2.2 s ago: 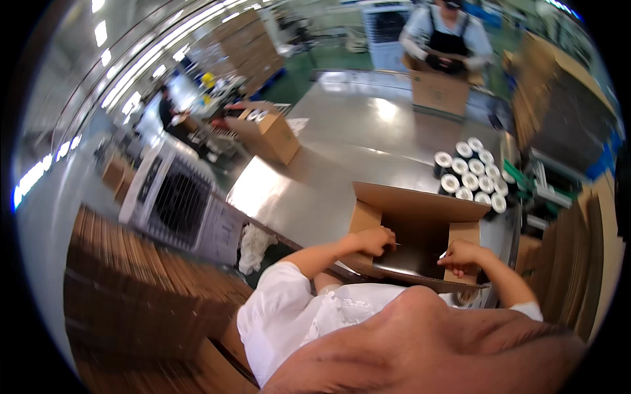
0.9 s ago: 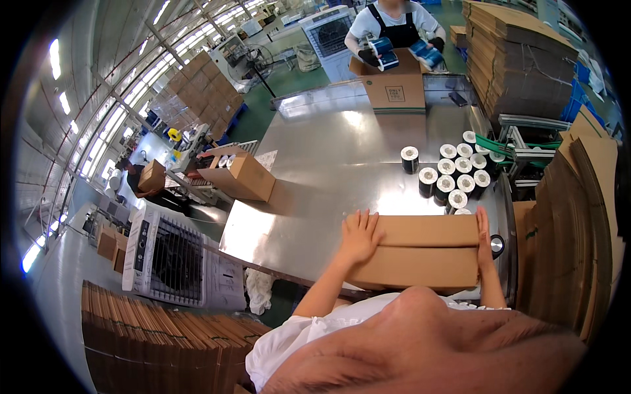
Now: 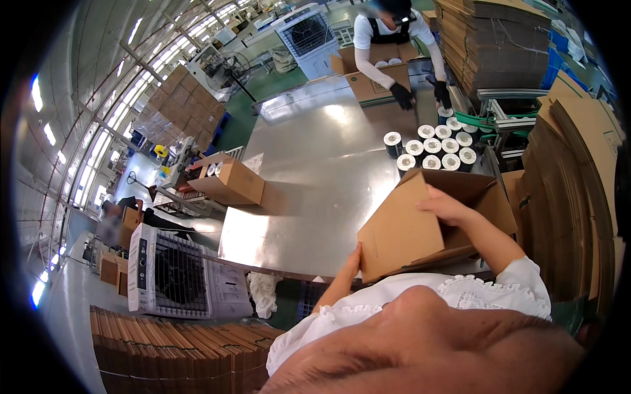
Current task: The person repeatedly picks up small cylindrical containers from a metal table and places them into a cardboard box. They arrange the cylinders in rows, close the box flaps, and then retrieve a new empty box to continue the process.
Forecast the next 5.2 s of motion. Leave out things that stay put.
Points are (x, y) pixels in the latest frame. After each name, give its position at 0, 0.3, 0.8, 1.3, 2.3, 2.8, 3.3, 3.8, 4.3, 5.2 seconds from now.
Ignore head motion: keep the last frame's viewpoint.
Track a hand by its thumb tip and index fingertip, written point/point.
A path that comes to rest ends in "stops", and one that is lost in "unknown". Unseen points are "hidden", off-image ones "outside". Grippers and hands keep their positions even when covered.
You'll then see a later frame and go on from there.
brown cardboard box: (434, 225) (434, 225) (408, 231) (425, 233) (410, 239) (415, 232) (407, 245) (408, 249) (414, 249) (408, 254)
left hand: (361, 241)/(369, 243) (359, 232)/(356, 229) (351, 230)/(343, 232) (351, 236)/(346, 236) (350, 210)/(355, 213) (365, 197)/(358, 204) (377, 223)/(373, 210) (394, 221)/(396, 214) (395, 225)/(398, 218) (401, 224)/(399, 219)
right hand: (419, 205)/(411, 189) (372, 212)/(372, 206) (429, 213)/(439, 185) (494, 229)/(498, 223) (459, 208)/(463, 203) (458, 188)/(460, 193) (450, 195)/(453, 197) (473, 182)/(460, 188) (481, 280)/(482, 293) (456, 203)/(443, 190)

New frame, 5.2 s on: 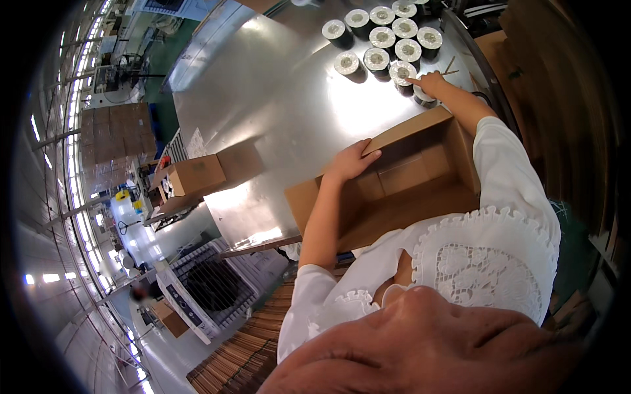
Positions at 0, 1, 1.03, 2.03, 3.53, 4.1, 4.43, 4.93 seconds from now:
brown cardboard box: (396, 182) (368, 170) stops
pair of blue spools with white ends: hidden (334, 73) (327, 81) (337, 167) stops
pair of blue spools with white ends: (413, 84) (414, 81) (414, 75) (371, 164) (356, 156) stops
pair of blue spools with white ends: hidden hidden hidden hidden (364, 63) (422, 137) (390, 125) (383, 156)
pair of blue spools with white ends: hidden (425, 50) (425, 50) (425, 50) (428, 55) (442, 28) (399, 145) (404, 142)
left hand: (373, 152)/(369, 141) (320, 81)/(319, 78) (305, 87)/(308, 82) (363, 187)/(366, 181) (371, 62)/(359, 60) (401, 137)/(402, 133) (388, 128)/(401, 117) (386, 169)/(391, 154)
right hand: (428, 88)/(406, 77) (425, 88)/(415, 74) (428, 87)/(417, 71) (375, 199)/(369, 188) (428, 62)/(429, 44) (457, 40)/(452, 15) (439, 159)/(415, 136) (417, 165)/(410, 154)

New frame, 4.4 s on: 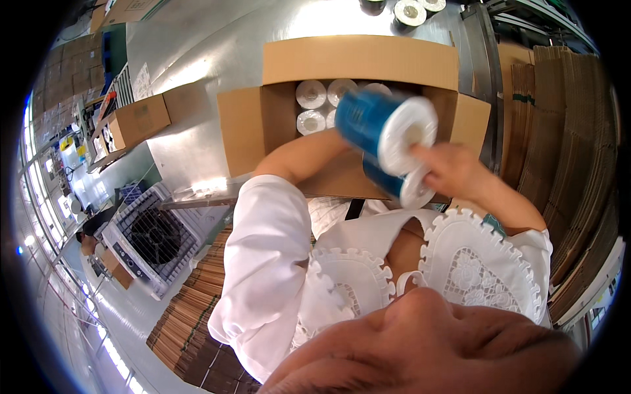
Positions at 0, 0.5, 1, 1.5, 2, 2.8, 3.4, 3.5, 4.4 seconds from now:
pair of blue spools with white ends: (373, 100) (353, 126) (356, 130) (348, 126) stops
pair of blue spools with white ends: (389, 146) (384, 122) stops
pair of blue spools with white ends: hidden hidden hidden outside outside (282, 137) (276, 159) (276, 159) (272, 153)
pair of blue spools with white ends: (420, 10) (420, 10) (412, 28) (411, 36) (410, 38) (423, 64) (306, 147) stops
pair of blue spools with white ends: hidden hidden hidden hidden hidden hidden (397, 3) (399, 2) (409, 62)
left hand: (368, 101)/(387, 93) (351, 138)/(360, 124) (358, 139)/(362, 128) (356, 3)/outside (364, 0)/outside (288, 147)/(290, 138) (280, 163)/(280, 161) (281, 162)/(281, 160) (343, 66)/(341, 65)
right hand: (429, 171)/(412, 142) (391, 151)/(386, 136) (402, 41)/(424, 24) (407, 49)/(416, 33) (406, 51)/(414, 35) (454, 102)/(468, 61) (320, 81)/(318, 84) (378, 14)/(393, 5) (410, 74)/(416, 53)

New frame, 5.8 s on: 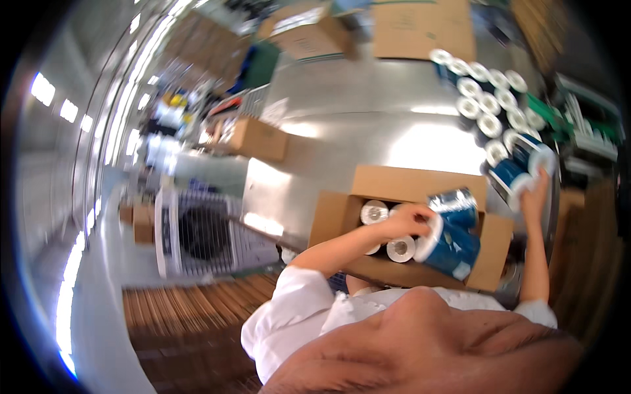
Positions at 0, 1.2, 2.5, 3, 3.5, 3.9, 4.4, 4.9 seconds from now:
brown cardboard box: (409, 229) (409, 229) (409, 229) (409, 229) (409, 229) (409, 229) (409, 229) (404, 246)
pair of blue spools with white ends: (521, 169) (454, 251) stops
pair of blue spools with white ends: (449, 234) (418, 247) (427, 244) stops
pair of blue spools with white ends: hidden (481, 125) (459, 123) (440, 148) (417, 196) (364, 234) stops
pair of blue spools with white ends: hidden (506, 156) (487, 186) (494, 182) (531, 186) (475, 232) (394, 240) (394, 240)
blue spool with white ends: hidden hidden hidden (485, 184) (485, 184) (485, 184) (485, 184) (477, 173)
left hand: (428, 234)/(437, 223) (413, 253)/(420, 248) (455, 136)/(462, 126) (425, 143)/(430, 142) (399, 184)/(411, 177) (361, 244)/(368, 236) (386, 205)/(391, 192) (419, 189)/(414, 191)
right hand: (528, 190)/(539, 167) (484, 178)/(492, 172) (482, 196)/(494, 179) (490, 191)/(498, 173) (539, 199)/(551, 181) (487, 254)/(494, 221) (397, 233)/(398, 226) (470, 178)/(480, 174)

